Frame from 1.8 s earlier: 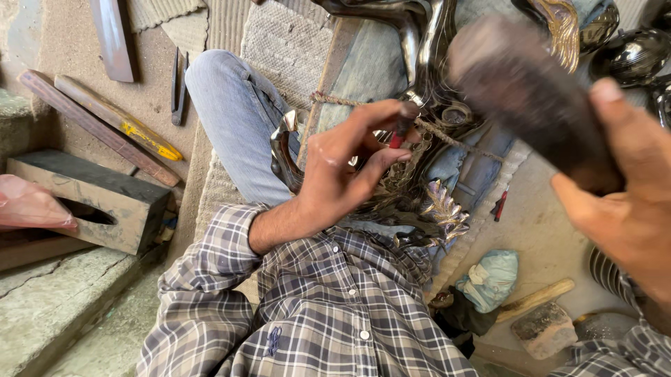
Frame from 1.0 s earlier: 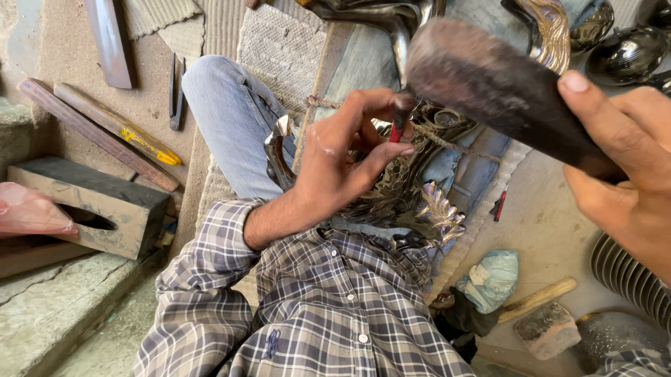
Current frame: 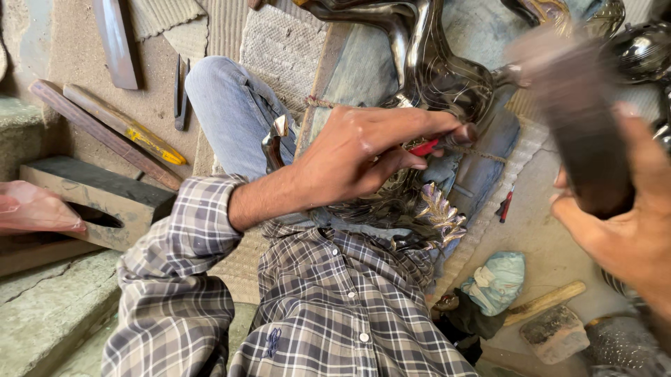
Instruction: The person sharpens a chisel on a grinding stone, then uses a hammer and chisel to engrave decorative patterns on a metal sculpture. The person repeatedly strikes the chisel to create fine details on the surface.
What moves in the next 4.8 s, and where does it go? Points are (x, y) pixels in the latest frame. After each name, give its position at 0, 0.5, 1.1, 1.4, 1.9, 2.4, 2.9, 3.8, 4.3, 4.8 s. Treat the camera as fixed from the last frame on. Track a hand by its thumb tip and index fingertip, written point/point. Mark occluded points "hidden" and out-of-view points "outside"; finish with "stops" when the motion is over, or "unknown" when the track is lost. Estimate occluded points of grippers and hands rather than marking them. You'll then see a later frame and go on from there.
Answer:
small chisel with red band: (432, 145) (447, 169) (459, 178) (449, 193) (452, 153) (451, 159) (452, 159) (444, 175) (413, 182) (383, 188)
dark wooden mallet stick: (579, 120) (524, 192) (519, 215) (576, 278) (544, 198) (583, 192) (560, 180) (534, 189) (555, 231) (540, 185)
twisted rope: (477, 153) (477, 153) (477, 153) (477, 153) (477, 153) (477, 153) (477, 153) (477, 153) (477, 153) (434, 142)
left hand: (427, 161)/(456, 122) (417, 177)/(482, 152) (424, 185)/(496, 170) (420, 197)/(489, 197) (426, 166)/(485, 137) (421, 166)/(478, 136) (429, 167)/(483, 140) (441, 196)/(492, 173) outside (373, 187)/(390, 182)
right hand: (557, 207)/(611, 123) (516, 227)/(559, 197) (481, 240)/(538, 214) (506, 246)/(604, 274) (487, 225)/(565, 209) (522, 214)/(607, 189) (525, 211)/(599, 179) (488, 221)/(539, 192) (484, 210)/(557, 214) (476, 195)/(532, 175)

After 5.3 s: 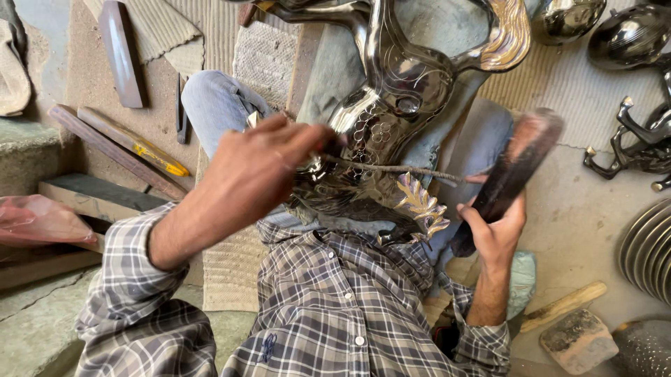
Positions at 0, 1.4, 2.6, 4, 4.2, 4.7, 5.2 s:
small chisel with red band: (333, 145) (465, 130) (455, 111) (457, 114) (459, 119) (450, 102) (406, 74)
dark wooden mallet stick: (508, 180) (570, 236) (537, 149) (528, 184) (575, 192) (527, 141) (592, 47)
left hand: (303, 148)/(327, 131) (435, 144)/(508, 112) (430, 131)/(486, 88) (431, 135)/(491, 93) (430, 139)/(495, 96) (430, 124)/(486, 76) (402, 105)/(406, 43)
right hand: (463, 205)/(490, 177) (517, 219)/(616, 228) (522, 187)/(550, 153) (481, 210)/(549, 190) (502, 211)/(595, 204) (511, 184)/(561, 132) (563, 130)/(566, 95)

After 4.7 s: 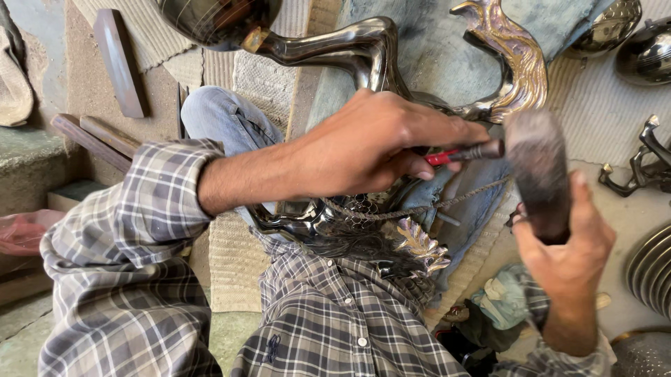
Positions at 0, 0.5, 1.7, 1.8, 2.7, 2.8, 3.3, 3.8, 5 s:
small chisel with red band: (456, 155) (410, 120) (453, 172) (456, 177) (448, 209) (450, 158) (441, 146) (387, 123) (420, 154)
dark wooden mallet stick: (540, 176) (621, 78) (580, 203) (581, 210) (536, 236) (561, 224) (552, 153) (566, 57) (614, 119)
left hand: (434, 172)/(497, 135) (406, 148)/(410, 92) (422, 178)/(489, 159) (421, 182)/(494, 164) (426, 201)/(489, 218) (427, 165)/(491, 151) (429, 166)/(471, 119) (389, 147)/(382, 95) (412, 176)/(433, 127)
right hand: (520, 215)/(576, 179) (580, 162)/(586, 129) (517, 220)/(593, 177) (507, 226)/(570, 193) (489, 236)/(548, 238) (491, 227)/(576, 220) (547, 204)/(601, 152) (580, 145)/(593, 35) (562, 198)/(593, 153)

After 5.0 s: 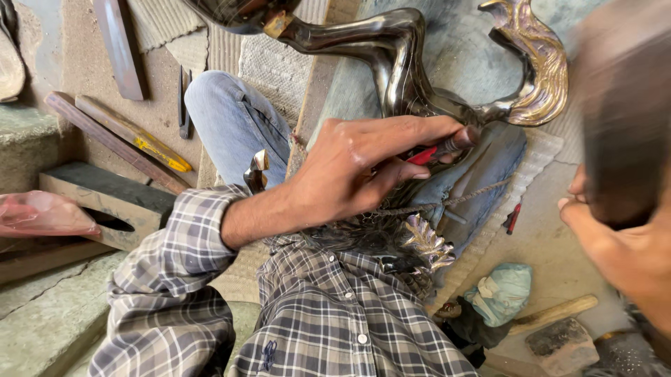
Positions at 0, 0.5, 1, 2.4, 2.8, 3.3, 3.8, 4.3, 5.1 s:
small chisel with red band: (435, 152) (456, 188) (445, 220) (442, 223) (419, 151) (424, 156) (450, 197) (441, 223) (447, 211)
dark wooden mallet stick: (624, 126) (578, 247) (534, 276) (546, 307) (566, 220) (565, 135) (565, 219) (485, 238) (546, 263)
left hand: (424, 174)/(452, 126) (416, 187)/(490, 172) (418, 221)/(482, 232) (413, 219)/(474, 240) (409, 174)/(424, 126) (415, 178)/(432, 136) (433, 203)/(491, 192) (415, 213)/(472, 232) (417, 211)/(464, 212)
right hand: (565, 202)/(601, 158) (505, 236)/(555, 208) (491, 242)/(521, 242) (472, 254)/(542, 287) (494, 227)/(584, 231) (567, 215)/(558, 204) (493, 236)/(537, 223) (457, 244)/(500, 258) (472, 241)/(547, 256)

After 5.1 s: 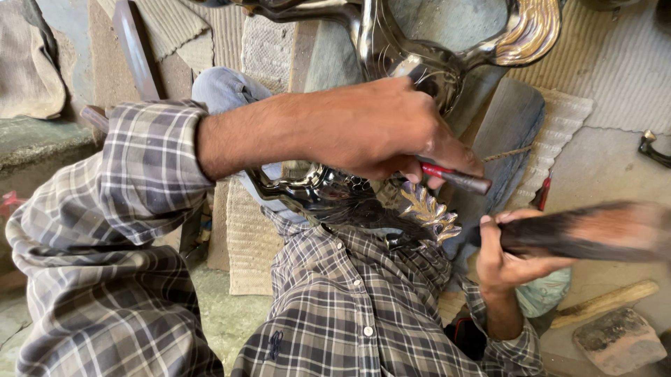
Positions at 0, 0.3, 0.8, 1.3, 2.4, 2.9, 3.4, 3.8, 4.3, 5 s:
small chisel with red band: (449, 175) (449, 164) (370, 124) hidden (446, 151) (461, 165) (457, 173) (453, 150) (391, 125) (424, 125)
dark wooden mallet stick: (577, 234) (524, 184) (537, 133) (485, 130) (575, 171) (517, 188) (560, 218) (575, 171) (542, 95) (575, 110)
left hand: (417, 178)/(467, 174) (425, 171)/(481, 147) (385, 134)/(367, 97) (371, 148)/(339, 116) (427, 168)/(484, 133) (448, 170)/(486, 160) (434, 178)/(463, 171) (434, 164)/(483, 132) (396, 135)/(389, 104) (408, 144)/(429, 103)
right hand: (491, 217)/(577, 225) (486, 208)/(550, 190) (524, 175)/(577, 146) (580, 176)/(542, 138) (496, 206)/(586, 169) (473, 222)/(538, 198) (477, 214)/(572, 215) (493, 199)/(573, 170) (572, 156)/(606, 91) (590, 188)/(592, 131)

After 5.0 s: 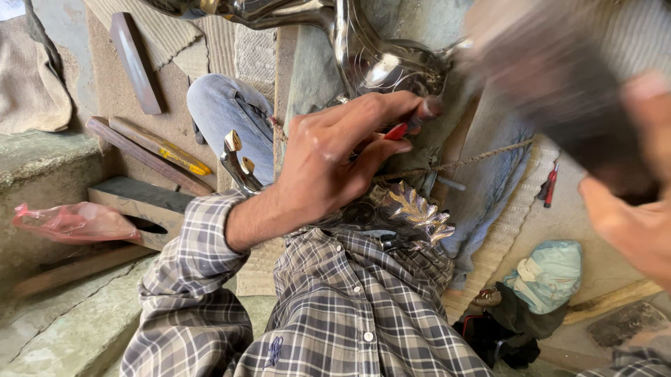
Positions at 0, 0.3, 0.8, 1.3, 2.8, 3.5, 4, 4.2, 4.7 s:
small chisel with red band: (407, 125) (427, 127) (461, 132) (453, 179) (403, 122) (384, 124) (411, 126) (421, 105) (460, 152)
dark wooden mallet stick: (571, 99) (548, 134) (530, 168) (567, 249) (599, 78) (642, 92) (524, 119) (597, 165) (576, 229)
left hand: (392, 144)/(409, 103) (413, 149)/(440, 101) (435, 143)/(491, 110) (430, 178)/(483, 184) (394, 135)/(402, 105) (393, 136)/(378, 109) (413, 134)/(429, 96) (420, 128)/(433, 88) (434, 163)/(500, 140)
right hand: (591, 181)/(590, 121) (543, 187)/(596, 127) (478, 212)/(550, 171) (490, 219)/(593, 244) (578, 137)/(584, 73) (591, 143)/(595, 119) (584, 166)/(582, 117) (523, 189)/(606, 151) (495, 221)/(582, 229)

